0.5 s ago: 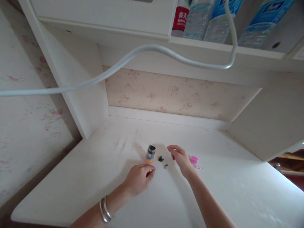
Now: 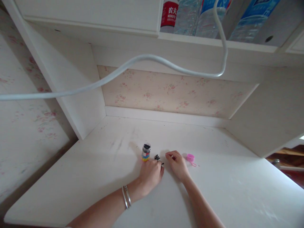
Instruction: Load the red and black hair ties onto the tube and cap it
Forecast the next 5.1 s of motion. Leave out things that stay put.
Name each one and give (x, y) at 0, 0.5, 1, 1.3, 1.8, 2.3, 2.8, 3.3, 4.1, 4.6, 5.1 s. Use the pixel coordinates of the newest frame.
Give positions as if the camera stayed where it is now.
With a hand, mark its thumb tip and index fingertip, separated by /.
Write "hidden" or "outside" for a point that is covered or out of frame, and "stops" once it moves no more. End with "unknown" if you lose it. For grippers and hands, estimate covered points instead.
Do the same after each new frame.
black hair tie: (162, 164) (156, 157) (149, 146) hidden hidden hidden hidden hidden hidden hidden hidden
black hair tie: hidden hidden hidden hidden hidden (164, 158) (162, 159) (161, 156) (147, 146) hidden hidden
left hand: (163, 167)/(161, 169) (155, 158)/(156, 161) (147, 145)/(147, 147) (143, 142)/(144, 144) (145, 153)/(147, 155) (154, 175)/(155, 178) (150, 173)/(150, 178) (149, 174)/(149, 178) (149, 175)/(148, 180) (149, 175)/(148, 180) (149, 172)/(151, 176)
right hand: (168, 154)/(166, 156) (167, 155)/(165, 157) (167, 155)/(165, 157) (167, 155)/(165, 157) (162, 160)/(159, 160) (166, 158)/(164, 161) (165, 155)/(165, 161) (164, 152)/(164, 157) (151, 144)/(149, 146) (152, 144)/(150, 147) (165, 154)/(164, 157)

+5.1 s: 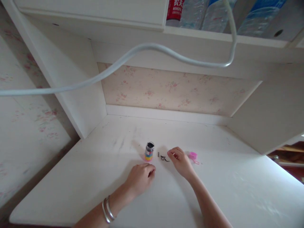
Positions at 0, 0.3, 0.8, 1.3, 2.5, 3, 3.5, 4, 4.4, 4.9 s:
black hair tie: (167, 161) (167, 161) (168, 160) (171, 153) (147, 144) hidden hidden hidden hidden hidden
black hair tie: (162, 159) (162, 159) (163, 160) (164, 162) (161, 173) (161, 175) (165, 175) (164, 169) (149, 144) (151, 144)
left hand: (153, 171)/(154, 175) (158, 166)/(158, 170) (161, 161)/(164, 163) (163, 165)/(164, 166) (161, 176)/(162, 174) (161, 176)/(161, 177) (163, 176)/(166, 177) (162, 170)/(164, 170) (149, 144)/(148, 146) (150, 141)/(151, 142)
right hand: (169, 152)/(168, 156) (170, 160)/(168, 160) (172, 161)/(168, 163) (175, 155)/(171, 155) (152, 147)/(149, 147) (156, 147)/(153, 146) (166, 157)/(164, 155) (167, 158)/(164, 160) stops

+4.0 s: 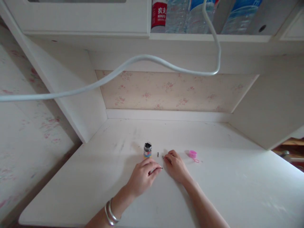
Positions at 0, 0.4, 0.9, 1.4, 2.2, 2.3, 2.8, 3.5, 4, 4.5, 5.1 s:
black hair tie: (161, 168) (146, 144) (148, 144) hidden hidden hidden hidden hidden hidden hidden hidden
black hair tie: (163, 158) (163, 158) (163, 157) (163, 157) (168, 154) (167, 153) (151, 142) (149, 144) hidden hidden hidden
left hand: (159, 169)/(162, 169) (145, 145)/(145, 146) (147, 142)/(149, 142) (148, 143)/(151, 142) (143, 142)/(146, 141) (141, 143)/(143, 142) (139, 151)/(142, 151) (139, 153)/(142, 153) (149, 157)/(147, 144) (148, 155)/(148, 145) (147, 154)/(147, 144)
right hand: (166, 157)/(164, 160) (167, 158)/(164, 160) (167, 158)/(164, 160) (167, 158)/(164, 160) (169, 155)/(167, 157) (170, 153)/(168, 156) (152, 143)/(151, 145) (149, 144)/(147, 146) (155, 149)/(146, 147) (156, 152)/(145, 149) (157, 150)/(147, 146)

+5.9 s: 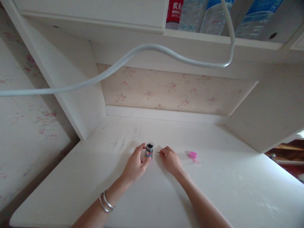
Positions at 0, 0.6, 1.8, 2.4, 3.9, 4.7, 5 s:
clear tube of colorful hair ties: (149, 151) (149, 151) (150, 153) (151, 154) (150, 160) (152, 161) (150, 170)
pink cap with loop: (193, 155) (193, 155) (195, 156) (171, 142) (165, 153) (166, 158) (167, 163)
black hair tie: (159, 153) (150, 145) hidden hidden hidden hidden hidden
left hand: (150, 157)/(146, 144) (150, 157)/(149, 149) (151, 160)/(151, 149) (152, 160)/(153, 155) (153, 167)/(154, 157) (152, 167)/(153, 157) (150, 165)/(156, 166)
right hand: (162, 152)/(160, 155) (153, 144)/(151, 145) (191, 157)/(191, 149) (173, 138)/(171, 134) (162, 160)/(161, 148) (161, 162)/(161, 160) (165, 170)/(160, 161)

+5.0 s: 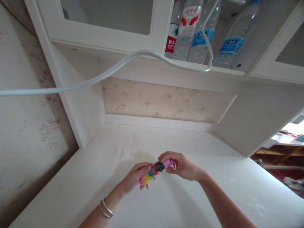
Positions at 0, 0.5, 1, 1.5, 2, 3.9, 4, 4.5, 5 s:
clear tube of colorful hair ties: (152, 174) (152, 169) (149, 166) (152, 171) (155, 172) hidden (186, 143) stops
pink cap with loop: (168, 164) (164, 165) (162, 160) (163, 165) (164, 167) hidden (188, 136) stops
left hand: (152, 168)/(157, 170) (155, 176)/(155, 164) (154, 172)/(153, 160) (156, 178)/(156, 164) (155, 177)/(157, 167) (152, 169)/(152, 168) (152, 170)/(153, 168) (153, 172)/(154, 172) (148, 165)/(149, 168)
right hand: (166, 171)/(161, 164) (163, 155)/(163, 170) (164, 158)/(161, 157) (159, 163)/(159, 162) (160, 157)/(161, 166) unknown

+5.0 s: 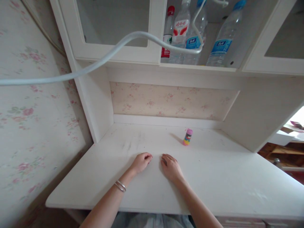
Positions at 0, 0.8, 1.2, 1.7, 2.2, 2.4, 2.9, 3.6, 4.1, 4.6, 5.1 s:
left hand: (152, 157)/(153, 160) (154, 159)/(152, 152) stops
right hand: (163, 161)/(159, 157) (157, 160)/(161, 153) stops

